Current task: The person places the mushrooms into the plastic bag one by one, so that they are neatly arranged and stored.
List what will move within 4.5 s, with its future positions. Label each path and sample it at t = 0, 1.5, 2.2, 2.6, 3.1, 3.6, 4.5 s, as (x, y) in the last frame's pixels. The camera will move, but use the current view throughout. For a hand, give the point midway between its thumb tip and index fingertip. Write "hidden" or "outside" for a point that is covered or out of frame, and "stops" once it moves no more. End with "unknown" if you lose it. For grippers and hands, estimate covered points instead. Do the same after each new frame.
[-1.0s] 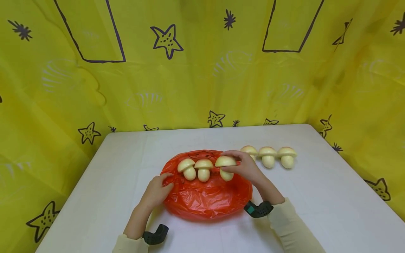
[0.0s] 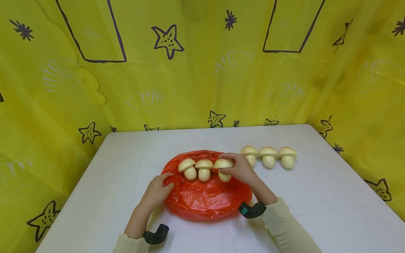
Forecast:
right hand: (222, 164) (216, 166) (215, 167) (215, 167) (222, 160) (233, 154) (250, 148)

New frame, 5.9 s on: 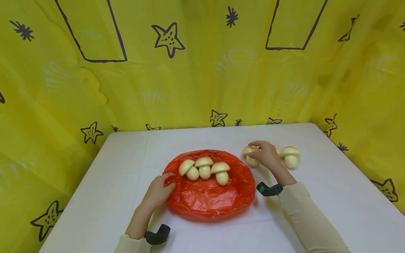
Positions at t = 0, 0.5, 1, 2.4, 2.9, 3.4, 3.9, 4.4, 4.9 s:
cream toy mushroom: (251, 156) (250, 156) (250, 156) (250, 156) (250, 155) (252, 155) (252, 155) (244, 159) (237, 163)
right hand: (252, 150) (250, 151) (250, 151) (248, 150) (249, 149) (251, 149) (251, 149) (244, 153) (236, 157)

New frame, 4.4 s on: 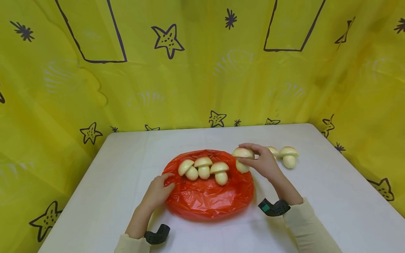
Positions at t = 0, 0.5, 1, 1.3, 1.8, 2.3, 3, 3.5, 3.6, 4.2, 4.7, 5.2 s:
cream toy mushroom: (243, 159) (236, 162) (223, 169) (216, 172) (208, 176) (199, 180) (191, 185) (189, 188) (188, 188) (185, 190) stops
right hand: (243, 153) (235, 157) (221, 163) (213, 168) (205, 171) (196, 174) (189, 180) (186, 181) (185, 182) (183, 185) (182, 186) (187, 181)

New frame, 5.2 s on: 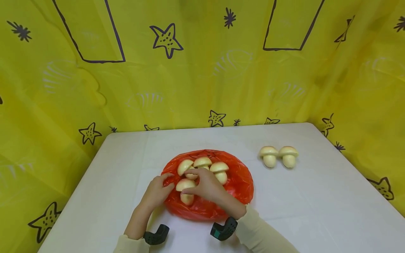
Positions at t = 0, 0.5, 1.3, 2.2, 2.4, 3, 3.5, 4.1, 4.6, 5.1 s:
right hand: (186, 182) (199, 170) (219, 160) (241, 154) (247, 152) (263, 145) (273, 145) (275, 146) (273, 148) (269, 150)

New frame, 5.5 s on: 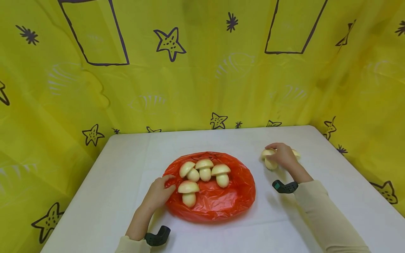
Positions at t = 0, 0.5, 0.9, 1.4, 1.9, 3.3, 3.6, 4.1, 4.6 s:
cream toy mushroom: (270, 159) (269, 159) (268, 159) (267, 159) (266, 159) (259, 161) (252, 162) (241, 166) (224, 175)
right hand: (270, 153) (267, 153) (265, 154) (265, 154) (264, 154) (256, 156) (249, 157) (237, 161) (221, 171)

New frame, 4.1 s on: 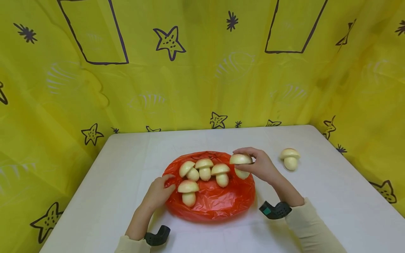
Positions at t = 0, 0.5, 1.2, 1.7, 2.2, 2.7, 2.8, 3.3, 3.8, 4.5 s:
cream toy mushroom: (241, 165) (224, 175) (211, 187) (208, 191) (206, 193) stops
right hand: (237, 161) (221, 170) (207, 183) (204, 186) (202, 188) (203, 188) (203, 189) (214, 185) (233, 173) (254, 160)

